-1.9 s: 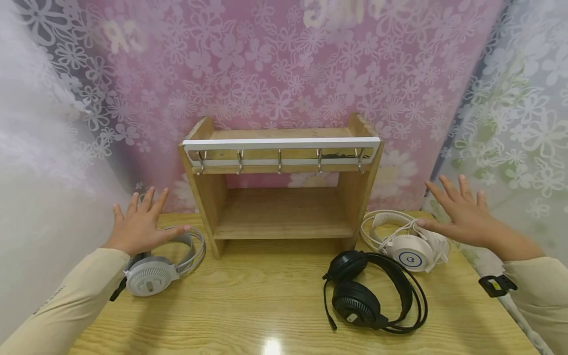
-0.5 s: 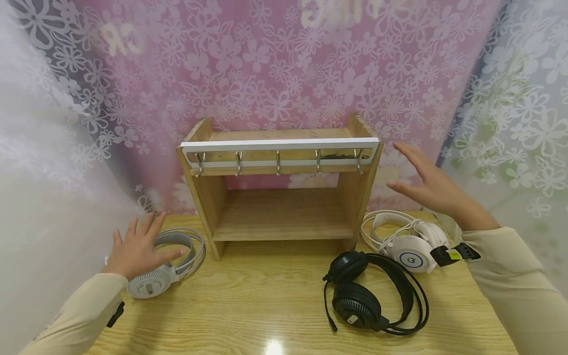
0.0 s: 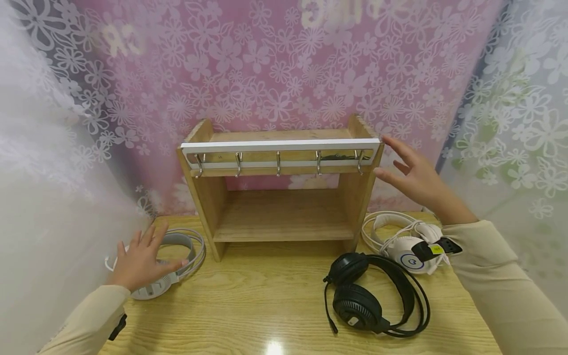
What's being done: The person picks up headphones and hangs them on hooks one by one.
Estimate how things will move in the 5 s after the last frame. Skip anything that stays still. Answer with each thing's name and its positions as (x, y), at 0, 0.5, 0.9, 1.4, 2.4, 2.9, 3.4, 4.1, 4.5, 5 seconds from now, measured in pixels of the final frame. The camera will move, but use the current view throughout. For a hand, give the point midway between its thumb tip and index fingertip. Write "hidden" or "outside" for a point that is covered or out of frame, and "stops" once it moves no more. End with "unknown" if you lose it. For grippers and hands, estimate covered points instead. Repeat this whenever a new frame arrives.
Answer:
white and gray headphones: (160, 263) (160, 263) (160, 263) (160, 263) (159, 260) (159, 259) (157, 259) (149, 256) (147, 256) (152, 254)
left hand: (184, 239) (186, 252) (192, 259) (198, 262) (202, 257) (201, 259) (199, 258) (187, 252) (181, 246) (170, 241)

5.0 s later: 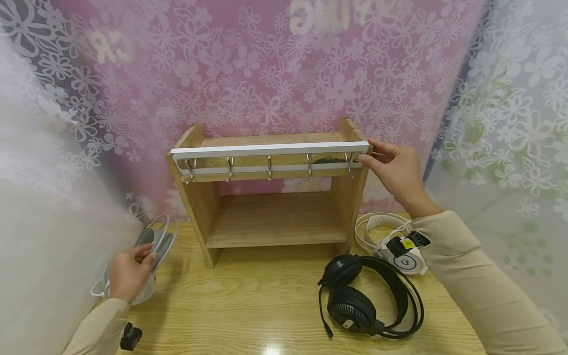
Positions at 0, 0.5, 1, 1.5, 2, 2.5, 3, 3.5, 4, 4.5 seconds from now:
white and gray headphones: (142, 262) (154, 259) (159, 257) (161, 250) (163, 243) (167, 235) (176, 234) (185, 233) (193, 233) (200, 231)
left hand: (162, 248) (158, 247) (159, 245) (160, 238) (157, 231) (167, 230) (186, 232) (210, 231) (228, 229) (235, 225)

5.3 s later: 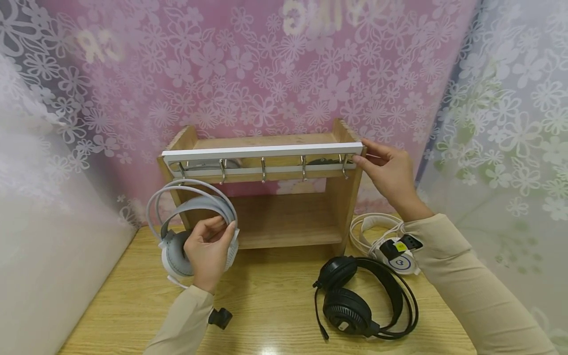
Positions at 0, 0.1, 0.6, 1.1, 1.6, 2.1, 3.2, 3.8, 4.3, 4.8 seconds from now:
left hand: (236, 220) (237, 220) (236, 216) (235, 215) (232, 218) (220, 220) (179, 196) (168, 179) (168, 168) (174, 159)

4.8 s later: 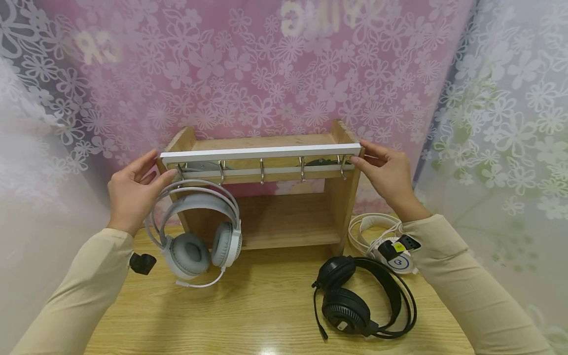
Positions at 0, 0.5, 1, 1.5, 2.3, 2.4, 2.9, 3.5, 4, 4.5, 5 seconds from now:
right hand: (361, 149) (361, 149) (361, 149) (360, 149) (368, 187) (369, 191) (372, 210) (380, 238) (392, 260) (408, 276) (412, 287)

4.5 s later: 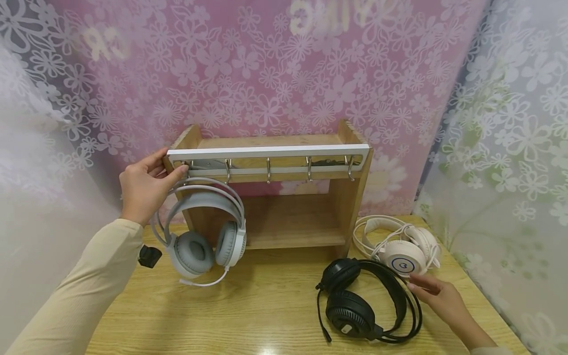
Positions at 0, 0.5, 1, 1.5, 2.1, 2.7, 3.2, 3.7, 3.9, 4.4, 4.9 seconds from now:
black headphones: (367, 300) (367, 300) (367, 300) (366, 298) (364, 294) (363, 292) (361, 288) (357, 285) (353, 284) (346, 282) (338, 277)
right hand: (414, 279) (418, 291) (416, 294) (419, 294) (416, 286) (417, 295) (416, 287) (410, 272) (407, 271) (395, 260) (387, 254)

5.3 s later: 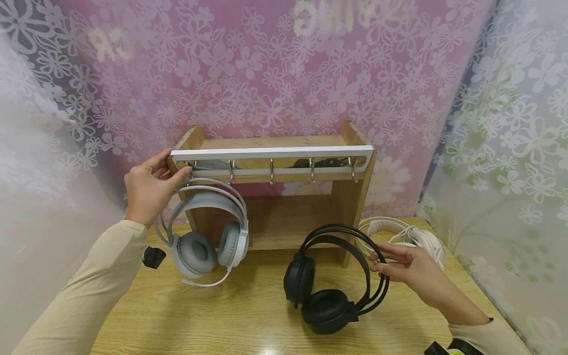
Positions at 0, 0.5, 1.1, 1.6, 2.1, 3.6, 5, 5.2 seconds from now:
black headphones: (335, 278) (322, 272) (305, 270) (289, 266) (277, 260) (266, 238) (275, 236) (278, 234)
right hand: (381, 252) (367, 244) (354, 234) (338, 225) (324, 217) (309, 193) (309, 191) (314, 193)

